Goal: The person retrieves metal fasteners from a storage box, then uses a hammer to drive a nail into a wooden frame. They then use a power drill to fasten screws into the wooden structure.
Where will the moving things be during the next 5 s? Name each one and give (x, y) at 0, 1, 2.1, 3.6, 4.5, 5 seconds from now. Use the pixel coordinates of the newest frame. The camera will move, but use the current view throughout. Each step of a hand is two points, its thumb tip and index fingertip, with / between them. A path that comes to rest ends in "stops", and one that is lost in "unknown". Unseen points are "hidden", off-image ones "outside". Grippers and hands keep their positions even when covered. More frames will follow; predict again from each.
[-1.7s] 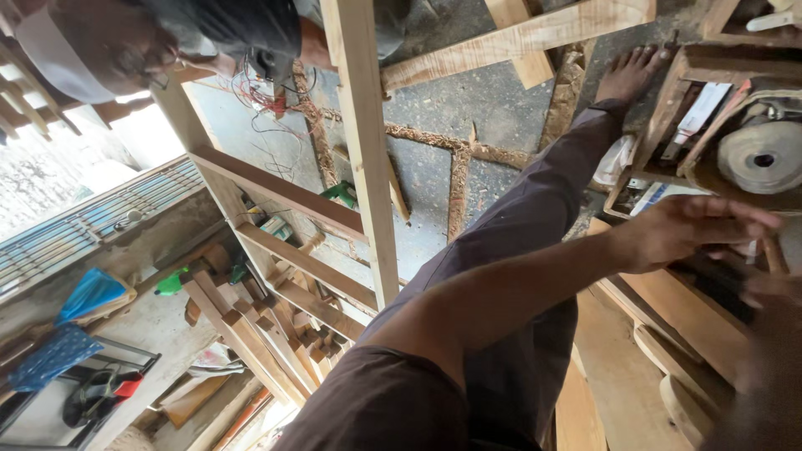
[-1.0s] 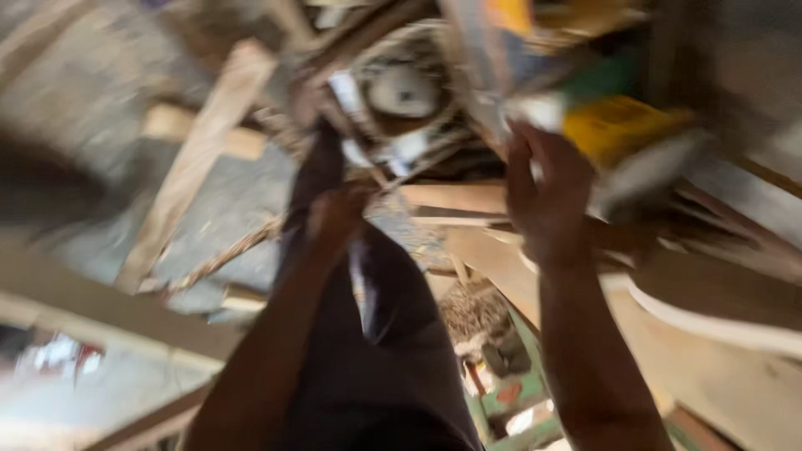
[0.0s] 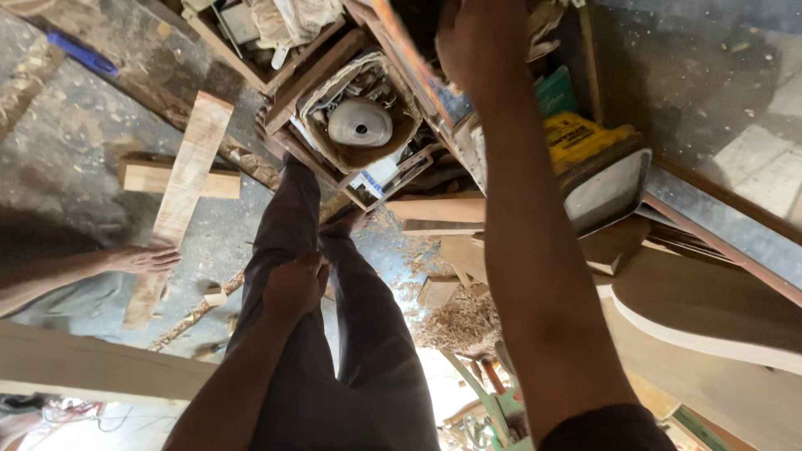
left hand: (327, 265)/(319, 262) (328, 267)/(321, 266) (326, 269)/(319, 269) (318, 201)/(313, 191) (341, 207)/(348, 203) (361, 246)/(370, 243)

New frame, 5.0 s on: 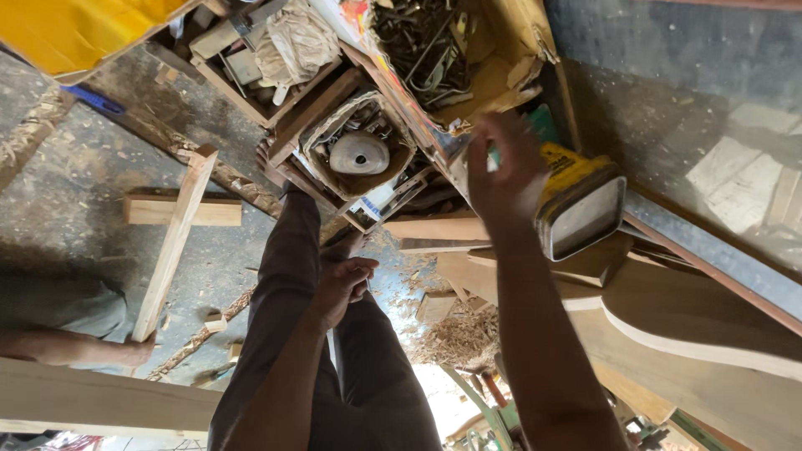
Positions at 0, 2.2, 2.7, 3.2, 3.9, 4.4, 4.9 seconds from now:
left hand: (366, 271)/(374, 268) (358, 279)/(356, 286) (358, 279)/(348, 274) (353, 280)/(351, 280) (350, 275)/(355, 268) (360, 283)/(357, 284) (360, 286)/(361, 289)

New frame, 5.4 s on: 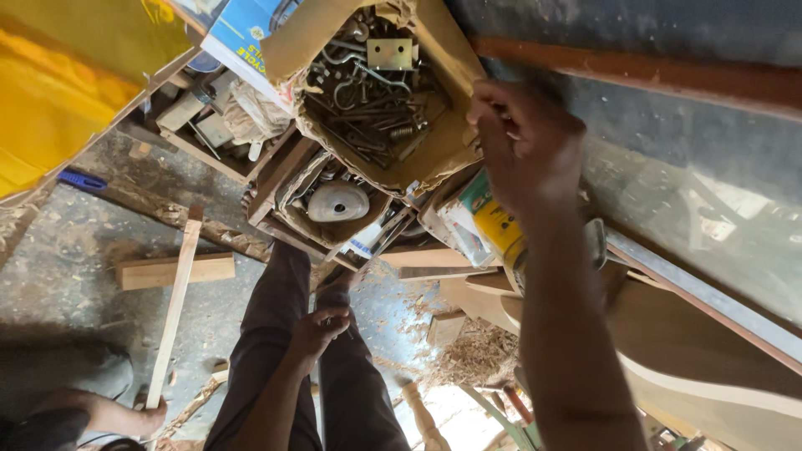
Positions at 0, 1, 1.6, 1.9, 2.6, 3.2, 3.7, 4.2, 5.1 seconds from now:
bunch of metal nails: (331, 321) (341, 325) (320, 245) (323, 259) (328, 287) (344, 289) (357, 291) (343, 287) hidden
left hand: (348, 322)/(347, 314) (349, 323)/(346, 316) (351, 229)/(344, 222) (362, 154)/(369, 135) (351, 279)/(350, 263) (366, 325)/(365, 316) (345, 277)/(351, 277) (349, 283)/(355, 283) (336, 319)/(343, 321)
right hand: (479, 101)/(478, 88) (406, 134)/(379, 118) (431, 93)/(412, 59) (405, 93)/(401, 84) unknown

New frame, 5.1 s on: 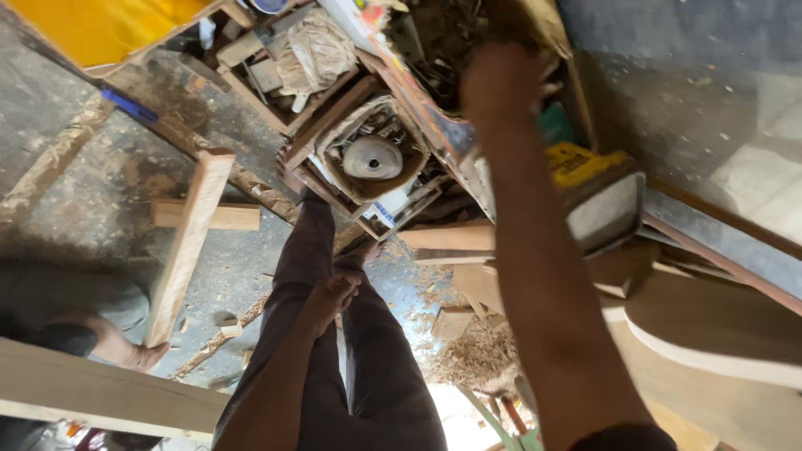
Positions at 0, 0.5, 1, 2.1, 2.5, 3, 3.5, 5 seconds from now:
bunch of metal nails: hidden hidden hidden hidden (376, 257) (363, 267) hidden hidden
left hand: (353, 280)/(359, 284) (355, 286)/(362, 280) (360, 288)/(363, 291) (366, 293)/(368, 293) (377, 271)/(380, 272) (373, 271)/(376, 267) (365, 272)/(367, 269) (357, 273)/(359, 271)
right hand: (482, 59)/(485, 60) (578, 103)/(578, 82) (473, 28)/(457, 13) unknown

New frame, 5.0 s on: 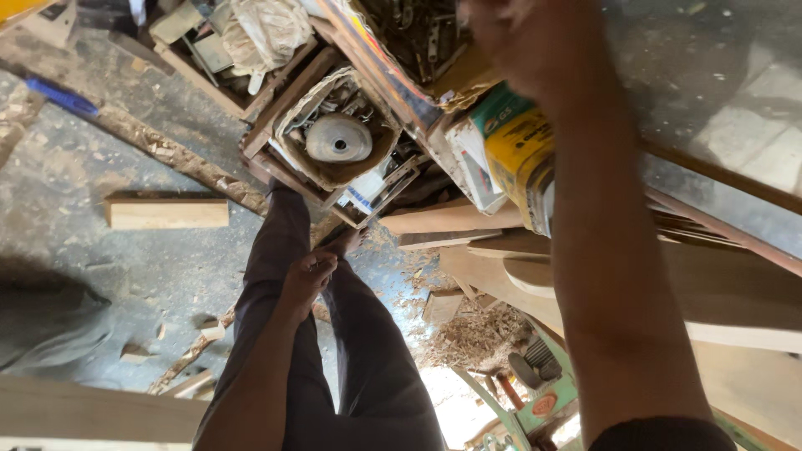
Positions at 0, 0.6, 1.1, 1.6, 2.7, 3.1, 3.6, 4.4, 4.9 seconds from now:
bunch of metal nails: hidden hidden (310, 265) (318, 264) (349, 347) (372, 407) outside outside outside
left hand: (335, 262)/(337, 261) (327, 265)/(329, 265) (331, 262)/(333, 262) (333, 261)/(336, 258) (372, 299)/(383, 293) (347, 389)/(361, 386) outside outside outside
right hand: (473, 25)/(470, 8) (471, 65)/(460, 51) (450, 46)/(443, 24) (432, 16)/(431, 13) (414, 303)/(410, 296) outside outside outside outside

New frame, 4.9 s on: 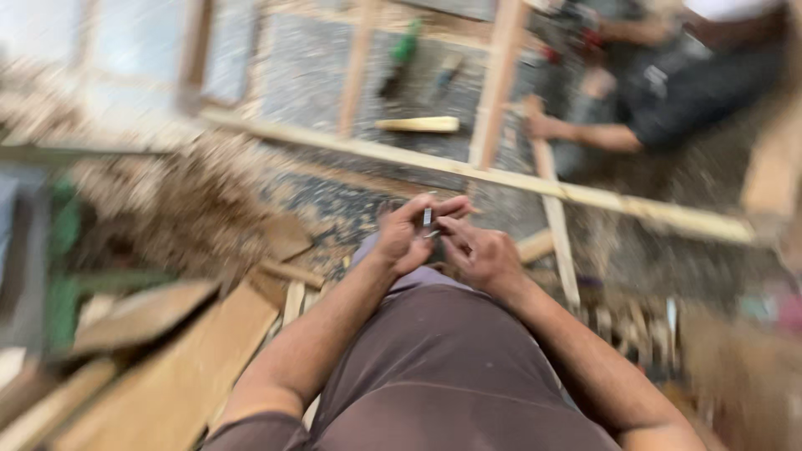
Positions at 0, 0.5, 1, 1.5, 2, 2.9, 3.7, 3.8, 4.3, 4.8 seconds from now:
bunch of metal nails: (429, 222) (311, 203) (256, 229) (141, 205) (27, 185) outside hidden hidden hidden hidden
left hand: (426, 197)/(437, 207) (294, 185)/(304, 187) (236, 212)/(236, 203) (123, 200)/(127, 194) outside/(6, 183) outside outside outside (43, 88)/(57, 93) outside
right hand: (447, 243)/(443, 225) (312, 223)/(297, 222) (295, 189)/(294, 188) (172, 157)/(176, 159) outside outside outside outside outside/(15, 275) outside

